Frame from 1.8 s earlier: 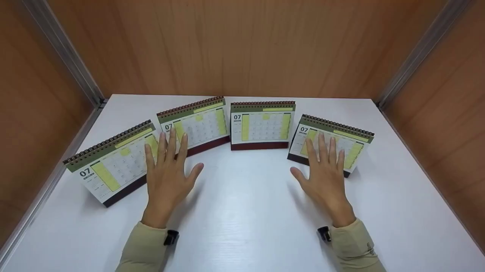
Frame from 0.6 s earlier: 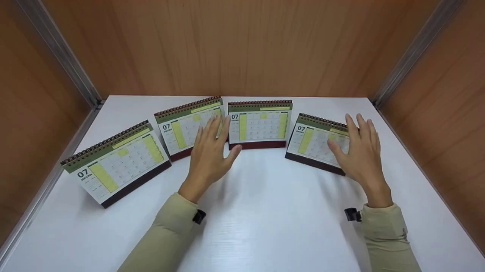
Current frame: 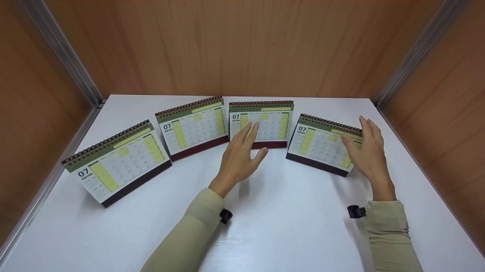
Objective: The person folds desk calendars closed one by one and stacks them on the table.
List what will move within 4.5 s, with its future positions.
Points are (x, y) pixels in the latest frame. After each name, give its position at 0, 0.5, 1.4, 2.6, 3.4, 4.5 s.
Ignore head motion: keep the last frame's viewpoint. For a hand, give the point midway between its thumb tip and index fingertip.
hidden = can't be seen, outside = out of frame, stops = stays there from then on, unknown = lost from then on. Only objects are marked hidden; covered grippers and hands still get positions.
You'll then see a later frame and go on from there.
left hand: (259, 136) (276, 140) (292, 148) stops
right hand: (350, 125) (362, 123) (353, 132) (351, 128) (362, 120) (366, 119)

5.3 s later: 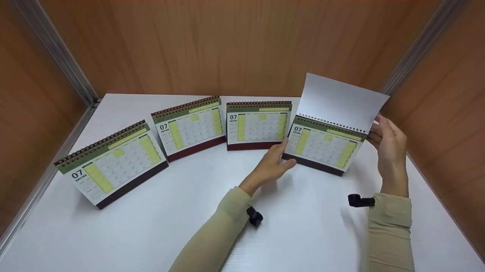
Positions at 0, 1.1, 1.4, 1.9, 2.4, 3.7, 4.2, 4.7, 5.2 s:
brown spiral-bound desk calendar: (324, 143) (325, 143) (326, 143) (323, 145) (323, 145) (325, 145) (327, 145) (318, 146) (304, 148)
left hand: (288, 149) (288, 148) (286, 146) (280, 141) (286, 143) (288, 139) (288, 134) (280, 128) (266, 127)
right hand: (376, 116) (367, 122) (365, 124) (358, 126) (349, 129) (349, 138) (352, 136) (345, 134) (330, 132)

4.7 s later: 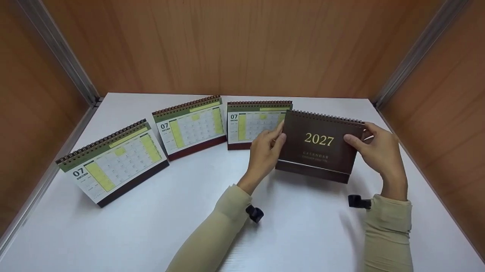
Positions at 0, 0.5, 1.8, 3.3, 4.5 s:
brown spiral-bound desk calendar: (318, 146) (304, 148) (262, 154) (251, 163) (251, 168)
left hand: (281, 127) (267, 127) (225, 133) (216, 145) (217, 149)
right hand: (346, 133) (331, 132) (293, 133) (279, 140) (277, 145)

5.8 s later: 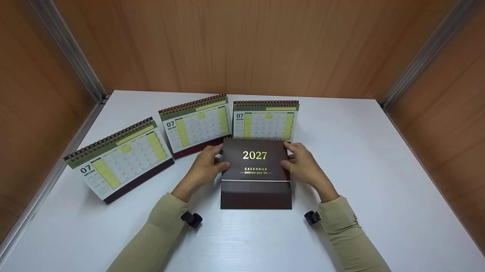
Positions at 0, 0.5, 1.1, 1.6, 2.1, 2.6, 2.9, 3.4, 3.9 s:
left hand: (223, 153) (223, 154) (223, 156) (223, 159) (225, 161) (225, 165) (225, 160) (225, 156) (226, 148)
right hand: (280, 152) (279, 155) (276, 159) (275, 161) (274, 162) (274, 163) (273, 162) (275, 158) (276, 151)

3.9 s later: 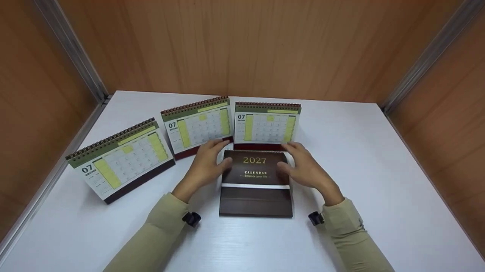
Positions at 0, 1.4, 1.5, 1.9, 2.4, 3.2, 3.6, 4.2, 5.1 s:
left hand: (227, 150) (240, 164) stops

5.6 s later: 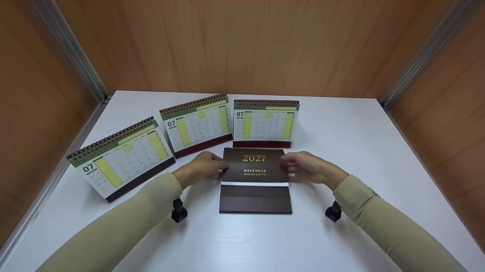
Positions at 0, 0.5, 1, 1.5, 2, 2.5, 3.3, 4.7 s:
brown spiral-bound desk calendar: (255, 179) (256, 179) (256, 179) (256, 179) (259, 180) (276, 176) (314, 175) (335, 171)
left hand: (222, 165) (222, 165) (222, 166) (222, 166) (224, 167) (240, 164) (278, 165) (300, 162)
right hand: (276, 161) (279, 162) (279, 165) (280, 164) (283, 164) (298, 159) (335, 153) (356, 151)

